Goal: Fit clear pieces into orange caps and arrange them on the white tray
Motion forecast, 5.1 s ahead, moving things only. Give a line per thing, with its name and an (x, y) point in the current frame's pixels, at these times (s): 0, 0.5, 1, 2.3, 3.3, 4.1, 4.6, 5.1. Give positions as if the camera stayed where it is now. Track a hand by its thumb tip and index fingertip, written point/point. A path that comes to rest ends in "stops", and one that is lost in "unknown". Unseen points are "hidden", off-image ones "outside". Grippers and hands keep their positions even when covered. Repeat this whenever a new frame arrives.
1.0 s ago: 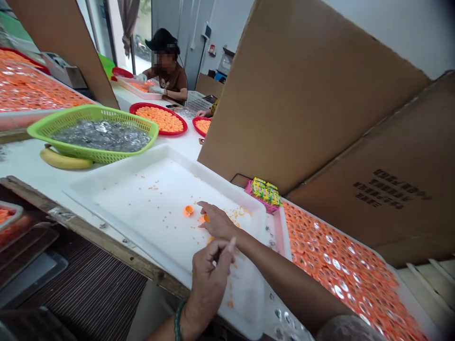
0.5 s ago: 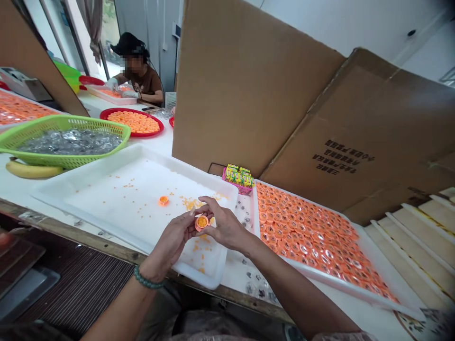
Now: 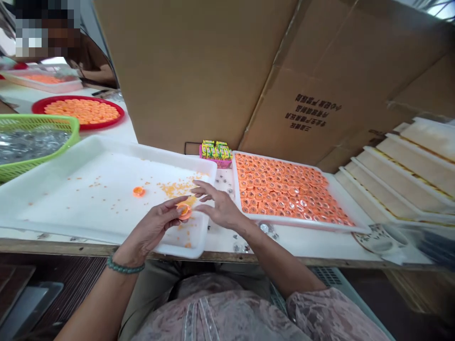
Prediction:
clear plastic disc: hidden hidden hidden hidden hidden hidden (221, 225) (199, 211)
left hand: (187, 208)/(189, 197) (188, 206)/(185, 207) (187, 205)/(186, 206) (179, 200)/(184, 201) (183, 204)/(186, 206) (184, 202)/(185, 205) (184, 204)/(185, 203) (182, 203)/(185, 201)
right hand: (198, 207)/(195, 183) (210, 231)/(210, 226) (210, 234)/(208, 234) (215, 212)/(209, 213) (203, 198)/(197, 198) (209, 233)/(211, 224) (219, 225)/(220, 226) (199, 210)/(202, 207)

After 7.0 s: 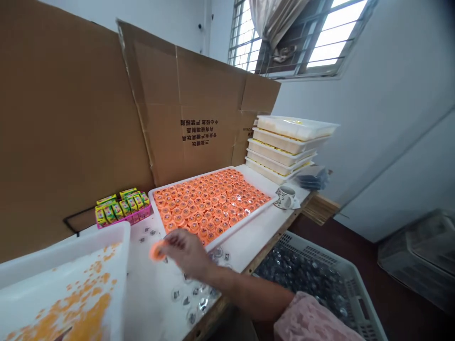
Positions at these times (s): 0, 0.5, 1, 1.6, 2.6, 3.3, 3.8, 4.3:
orange plastic cap: (158, 252) (230, 193) hidden hidden hidden hidden hidden hidden
clear plastic disc: hidden hidden hidden hidden (153, 328) outside outside outside
right hand: (162, 249)/(164, 244) (229, 190)/(231, 192) (212, 208)/(209, 207) outside (152, 325)/(150, 312) outside/(94, 339) outside outside/(88, 334)

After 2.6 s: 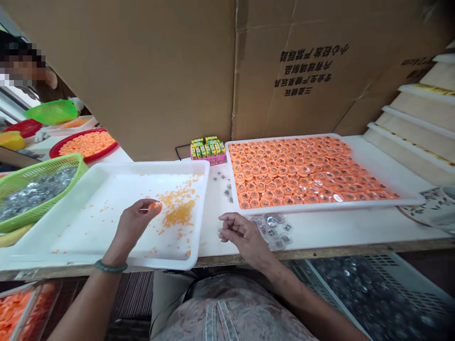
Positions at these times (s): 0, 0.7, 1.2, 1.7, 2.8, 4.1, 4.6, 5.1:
orange plastic cap: (155, 207) (170, 224) (168, 223) (172, 222) (174, 223) (161, 219) (160, 220) (165, 222)
clear plastic disc: (221, 233) (190, 223) (181, 216) (184, 213) (174, 217) (160, 216) (160, 218) (165, 220)
left hand: (161, 206)/(156, 205) (178, 226)/(175, 219) (175, 226)/(173, 218) (178, 226)/(178, 217) (179, 229)/(180, 217) (158, 216)/(163, 213) (159, 215)/(166, 213) (163, 216)/(172, 215)
right hand: (221, 231)/(219, 223) (191, 225)/(191, 216) (184, 222)/(182, 215) (188, 219)/(188, 212) (173, 218)/(176, 214) (162, 217)/(164, 216) stops

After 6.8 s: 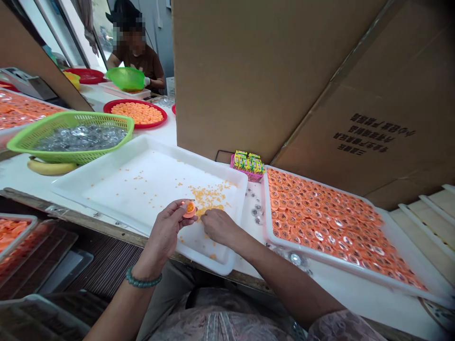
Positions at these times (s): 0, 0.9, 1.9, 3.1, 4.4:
orange plastic cap: (189, 209) (208, 218) (207, 215) (214, 224) (212, 226)
small pale stick tool: (186, 202) (202, 212) (199, 211) hidden hidden
left hand: (191, 203)/(191, 202) (213, 211)/(212, 211) (211, 211)/(208, 210) (221, 235)/(223, 219) (221, 234)/(225, 226)
right hand: (208, 224)/(207, 228) (218, 216)/(211, 209) (225, 221)/(222, 212) (218, 219)/(215, 218) (217, 229)/(210, 223)

